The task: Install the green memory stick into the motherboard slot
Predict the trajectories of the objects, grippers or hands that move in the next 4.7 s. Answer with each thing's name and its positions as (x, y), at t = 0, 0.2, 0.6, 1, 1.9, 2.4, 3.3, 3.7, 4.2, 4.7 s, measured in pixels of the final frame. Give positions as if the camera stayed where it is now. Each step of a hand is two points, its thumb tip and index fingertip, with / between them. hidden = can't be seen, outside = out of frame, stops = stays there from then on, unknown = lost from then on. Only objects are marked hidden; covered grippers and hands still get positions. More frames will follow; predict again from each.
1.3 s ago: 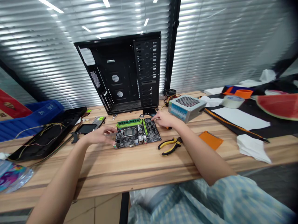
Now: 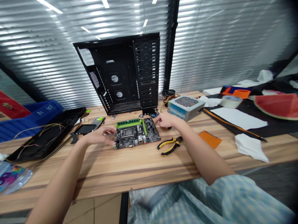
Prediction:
left hand: (115, 144)/(117, 134) (115, 144)/(117, 135) (116, 144)/(117, 135) (116, 144)/(118, 133) (116, 144)/(117, 122) stops
right hand: (162, 124)/(154, 125) (162, 124)/(154, 126) (161, 124)/(154, 125) (159, 124)/(153, 125) (157, 126)/(153, 127) (156, 131)/(154, 127) (153, 129)/(151, 129) stops

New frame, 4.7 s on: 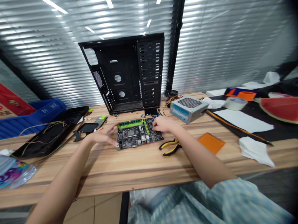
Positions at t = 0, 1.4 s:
left hand: (118, 144)/(120, 122) (118, 145)/(118, 131)

